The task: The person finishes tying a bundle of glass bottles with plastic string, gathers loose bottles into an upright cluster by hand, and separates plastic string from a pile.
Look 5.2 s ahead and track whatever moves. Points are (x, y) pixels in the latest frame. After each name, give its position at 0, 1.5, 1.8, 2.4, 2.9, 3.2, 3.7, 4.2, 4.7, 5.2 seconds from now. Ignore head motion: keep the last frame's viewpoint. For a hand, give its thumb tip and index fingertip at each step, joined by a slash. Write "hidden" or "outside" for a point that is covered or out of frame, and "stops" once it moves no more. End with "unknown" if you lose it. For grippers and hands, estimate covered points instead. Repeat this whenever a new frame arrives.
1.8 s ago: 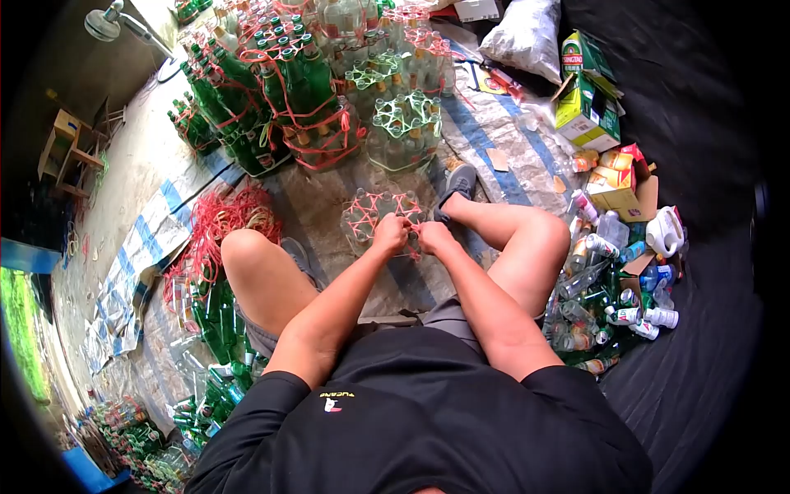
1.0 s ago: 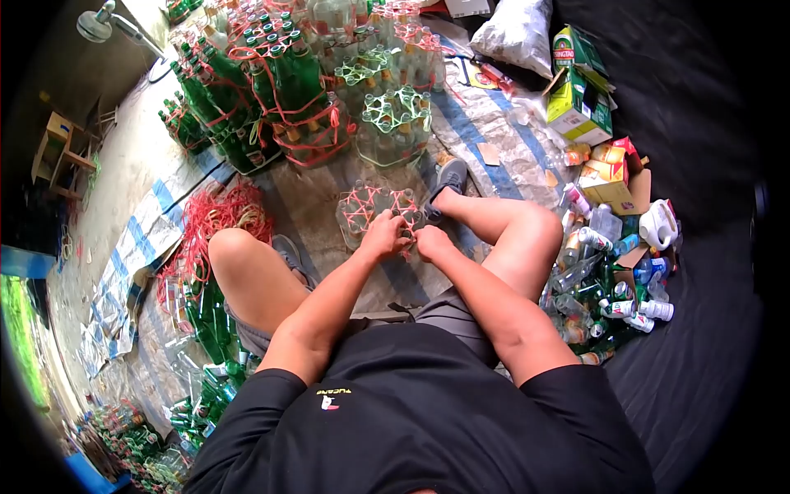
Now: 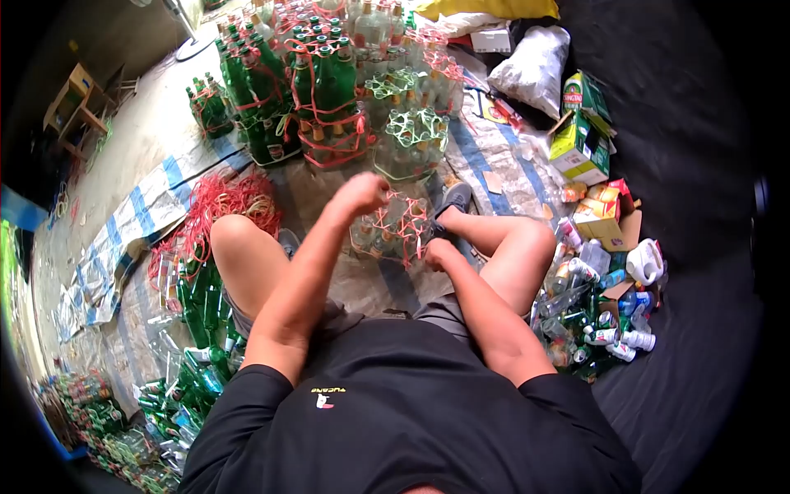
bundle of clear glass bottles tied with red string: (390, 228) (389, 219) (387, 218) (384, 215) (411, 208) (469, 179) (543, 201) (522, 300) (514, 348) (504, 352)
left hand: (386, 202)/(387, 191) (337, 196)/(340, 177) (339, 195)/(339, 178) (335, 197)/(336, 180) (330, 188)/(334, 173) (333, 187)/(336, 173) (329, 174)/(333, 162) stops
right hand: (431, 265)/(431, 264) (379, 218)/(404, 199) (378, 214)/(404, 195) (383, 211)/(404, 196) (412, 191)/(437, 185) (474, 162)/(496, 158) (562, 190)/(578, 183) (537, 297)/(552, 290) (528, 352)/(545, 348) (514, 349)/(529, 347)

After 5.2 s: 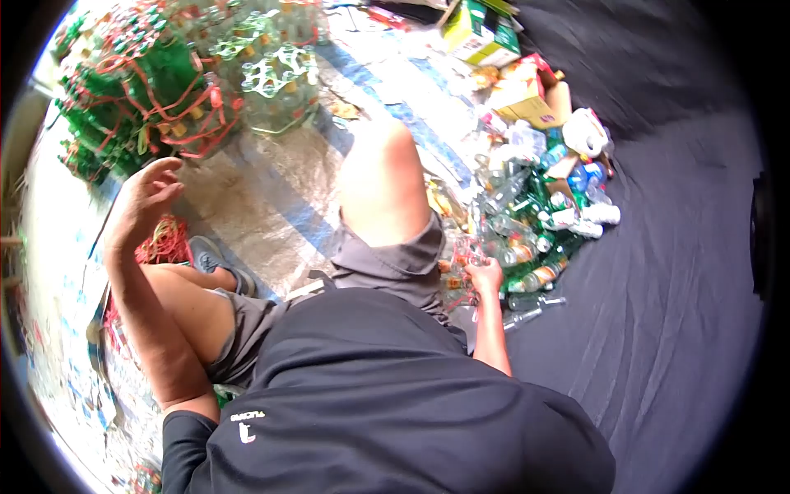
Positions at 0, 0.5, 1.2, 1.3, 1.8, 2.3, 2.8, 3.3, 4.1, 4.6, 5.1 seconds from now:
dark green glass bottle with white labels: hidden hidden (206, 374) (206, 374) (231, 347) (230, 370) (206, 373) (98, 320) (230, 190) stops
left hand: (177, 188)/(179, 167) (184, 208)/(181, 194) (130, 366)/(128, 364) (163, 367)/(162, 365) (212, 369)/(208, 367) (205, 375)/(203, 378) (180, 365)/(177, 374) (78, 317)/(73, 328) (213, 177)/(213, 176) (208, 172)/(205, 164) (152, 344)/(150, 345)
right hand: (469, 266)/(485, 258) (454, 256)/(468, 254) (435, 184)/(441, 182) (435, 162)/(436, 162) (395, 78)/(395, 80) (367, 67)/(369, 68) (242, 87)/(244, 81) (246, 108)/(244, 109) (246, 124)/(249, 121) (253, 137)/(253, 134) (277, 123)/(276, 121)

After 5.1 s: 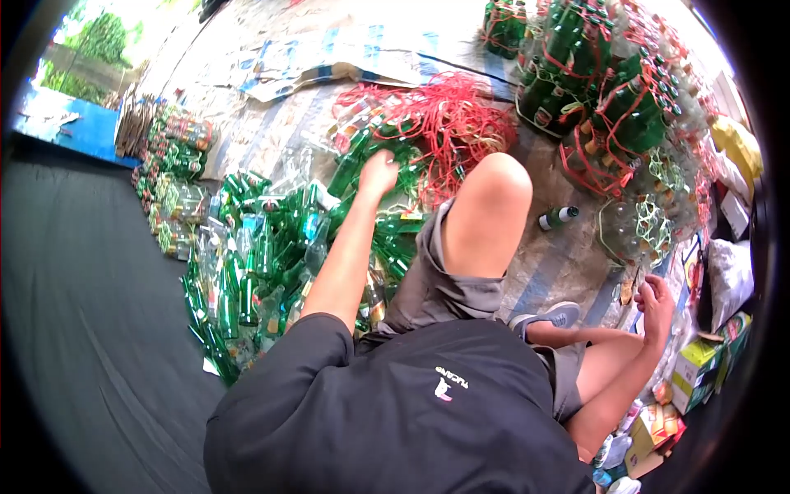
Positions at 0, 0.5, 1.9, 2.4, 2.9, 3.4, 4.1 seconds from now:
green glass bottle with yellow-green label: (397, 224) (407, 222) (500, 104) (537, 248) (548, 239) stops
left hand: (396, 165)/(390, 160) (387, 231)/(386, 219) (479, 110)/(468, 88) (550, 244)/(544, 233) (563, 243)/(564, 230) (597, 212)/(596, 196) (383, 251)/(387, 236)
right hand: (646, 283)/(644, 278) (641, 290)/(640, 286) (635, 295)/(633, 290) stops

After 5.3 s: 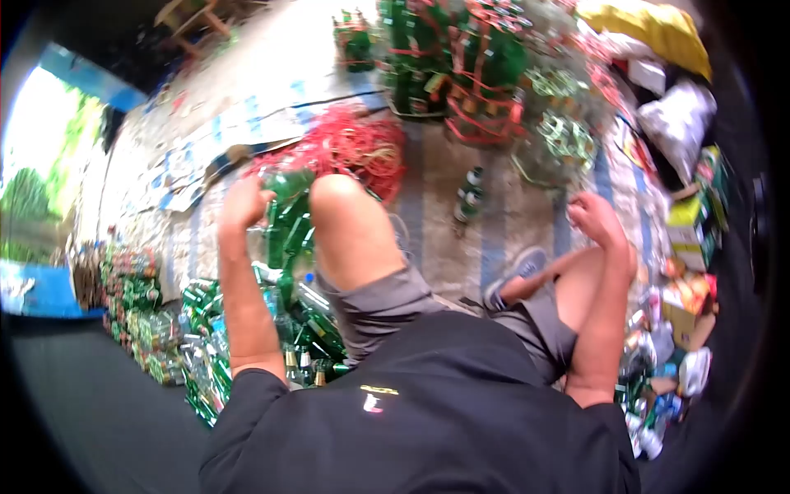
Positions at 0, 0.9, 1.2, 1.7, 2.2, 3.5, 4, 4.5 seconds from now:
green glass bottle: (286, 188) (469, 248) (466, 237) stops
green glass bottle: hidden hidden hidden hidden hidden (369, 301) (361, 276) (338, 265)
left hand: (272, 195)/(261, 191) (474, 242)/(469, 241) (479, 237)/(474, 228) (481, 235)/(475, 225) (474, 230)/(472, 227) (362, 284)/(351, 282) (368, 278)/(362, 281) (335, 236)/(327, 234)
right hand: (573, 209)/(570, 207) (574, 211)/(572, 208) (578, 213)/(576, 208) (576, 212)/(573, 209) (571, 215)/(568, 213) (598, 192)/(595, 188) (593, 196)/(590, 194) (594, 201)/(590, 198)

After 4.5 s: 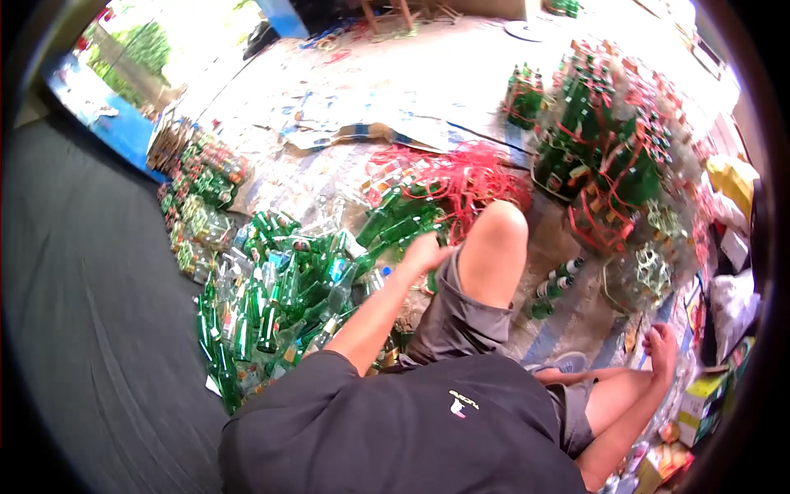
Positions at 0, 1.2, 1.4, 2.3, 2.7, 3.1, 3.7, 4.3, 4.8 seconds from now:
green glass bottle: (434, 274) (582, 249) (580, 255) stops
green glass bottle: hidden hidden hidden hidden hidden (428, 232) (429, 242) (465, 163) (545, 220)
left hand: (452, 249)/(443, 243) (595, 244)/(595, 229) (591, 251)/(592, 237) (637, 196)/(645, 184) (430, 206)/(430, 203) (431, 222)/(431, 219) (435, 257)/(419, 243) (473, 153)/(467, 142) (560, 221)/(558, 206)
right hand: (653, 329)/(651, 326) (647, 327)/(646, 325) (647, 326)/(646, 324) (650, 325)/(647, 323) (650, 331)/(648, 329) (645, 330)/(643, 330) (639, 325)/(637, 324) (639, 318)/(637, 317) (639, 326)/(637, 326)

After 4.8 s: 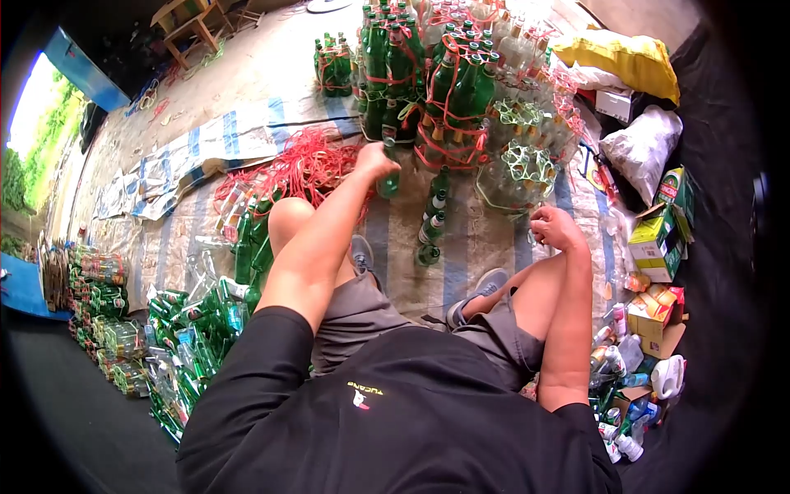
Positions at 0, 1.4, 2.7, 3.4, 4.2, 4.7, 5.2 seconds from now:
green glass bottle: (388, 173) (417, 198) stops
green glass bottle: hidden hidden (268, 241) (280, 234) (370, 175) (410, 213) (415, 215)
left hand: (398, 169)/(390, 156) (407, 183)/(405, 172) (273, 241)/(269, 231) (285, 247)/(275, 237) (377, 165)/(365, 149) (415, 214)/(411, 201) (416, 217)/(415, 201)
right hand: (533, 224)/(531, 224) (534, 224)/(532, 225) (573, 290)/(568, 292) (575, 290)/(569, 293) (548, 195)/(544, 193) (541, 213)/(540, 215) (538, 221)/(538, 220)

